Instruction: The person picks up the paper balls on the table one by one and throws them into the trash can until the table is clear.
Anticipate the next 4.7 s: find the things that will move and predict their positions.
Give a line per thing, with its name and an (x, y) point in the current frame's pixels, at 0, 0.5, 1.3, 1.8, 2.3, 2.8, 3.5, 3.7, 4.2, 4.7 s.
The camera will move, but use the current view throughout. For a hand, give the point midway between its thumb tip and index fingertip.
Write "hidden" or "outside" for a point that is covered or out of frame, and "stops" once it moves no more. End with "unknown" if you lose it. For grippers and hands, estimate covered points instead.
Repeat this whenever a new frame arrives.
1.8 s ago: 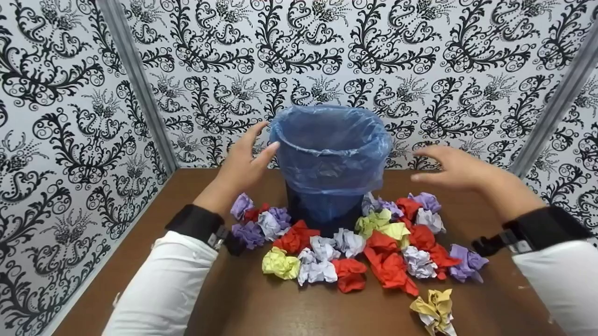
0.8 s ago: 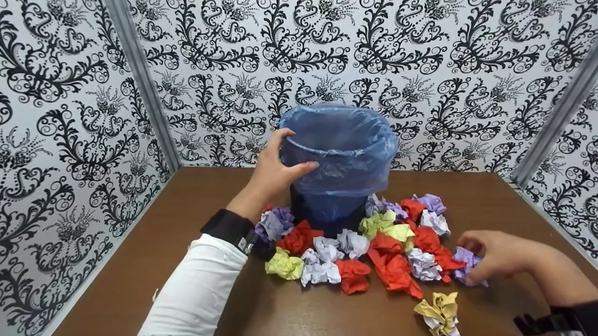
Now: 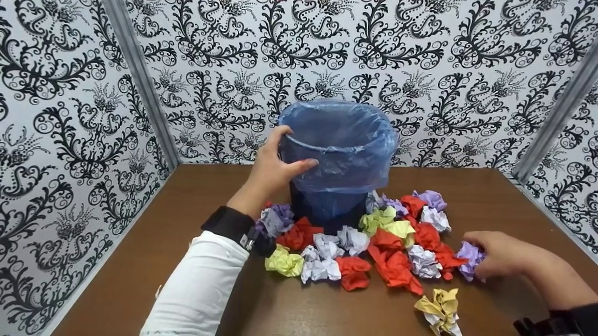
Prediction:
purple paper ball: (471, 259) (483, 241) (433, 122) (368, 107) (342, 122) (336, 131) hidden hidden hidden hidden
right hand: (474, 265) (487, 248) (438, 134) (375, 119) (349, 129) (342, 137) (358, 124) (383, 114) (427, 136) (425, 187)

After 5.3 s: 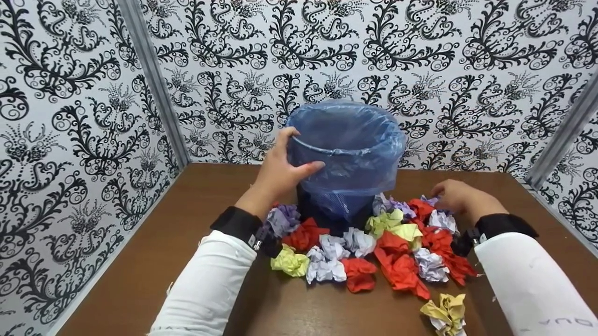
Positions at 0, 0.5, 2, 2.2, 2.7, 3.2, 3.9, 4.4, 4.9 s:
purple paper ball: (434, 202) (437, 200) (401, 102) (379, 107) (357, 125) (358, 127) hidden hidden hidden
right hand: (436, 205) (441, 202) (397, 105) (374, 112) (356, 130) (355, 132) (353, 130) (356, 127) (379, 129)

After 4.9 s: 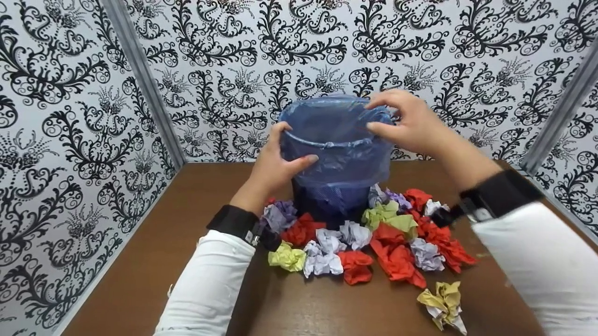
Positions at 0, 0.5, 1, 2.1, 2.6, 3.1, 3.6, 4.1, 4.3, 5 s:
red paper ball: (454, 252) (454, 252) (454, 252) (450, 252) (449, 249) (450, 242) (456, 231) (461, 219) (464, 213) (469, 199)
right hand: (369, 121) (424, 183) (446, 244) (449, 257) (450, 257) (457, 250) (465, 239) (468, 228) (470, 221) (474, 207)

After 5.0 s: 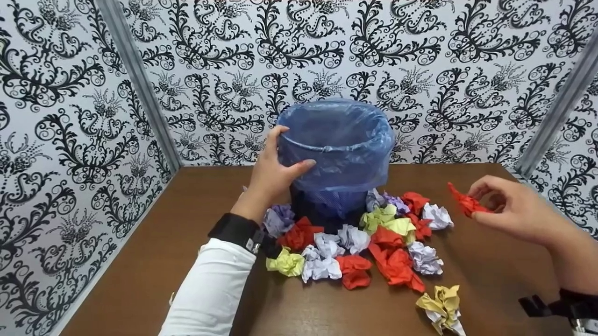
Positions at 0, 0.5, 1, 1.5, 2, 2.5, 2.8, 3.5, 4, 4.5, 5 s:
red paper ball: (468, 203) (464, 140) (433, 93) (381, 89) (348, 108) (335, 119) (327, 127) hidden hidden hidden hidden
right hand: (471, 210) (470, 152) (439, 104) (386, 99) (355, 117) (340, 125) (334, 127) (349, 128) (411, 151) (433, 199) (432, 218)

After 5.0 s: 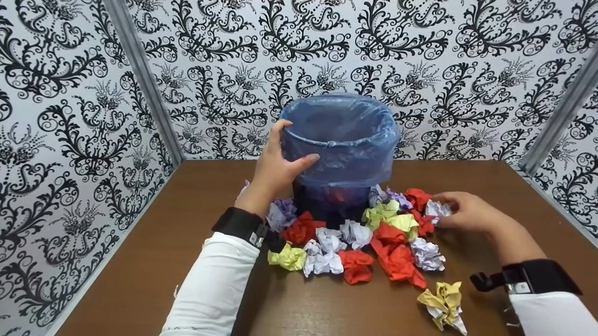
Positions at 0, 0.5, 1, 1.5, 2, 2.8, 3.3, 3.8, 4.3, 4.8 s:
white paper ball: (438, 211) (441, 213) (440, 214) (442, 214) (446, 213) (455, 214) (460, 210) (462, 203) (460, 195) (465, 183)
right hand: (435, 214) (436, 219) (436, 221) (439, 220) (444, 220) (453, 221) (459, 216) (460, 210) (457, 202) (460, 188)

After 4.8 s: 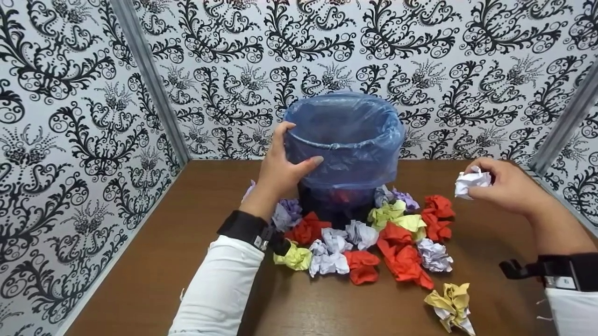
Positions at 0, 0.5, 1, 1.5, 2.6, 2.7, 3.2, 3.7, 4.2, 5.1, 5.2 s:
white paper ball: (473, 183) (477, 151) (461, 111) (414, 82) (369, 99) (368, 100) (364, 103) hidden hidden hidden hidden
right hand: (468, 188) (473, 157) (455, 116) (409, 84) (367, 103) (366, 105) (361, 108) (372, 111) (420, 121) (433, 194) (435, 195)

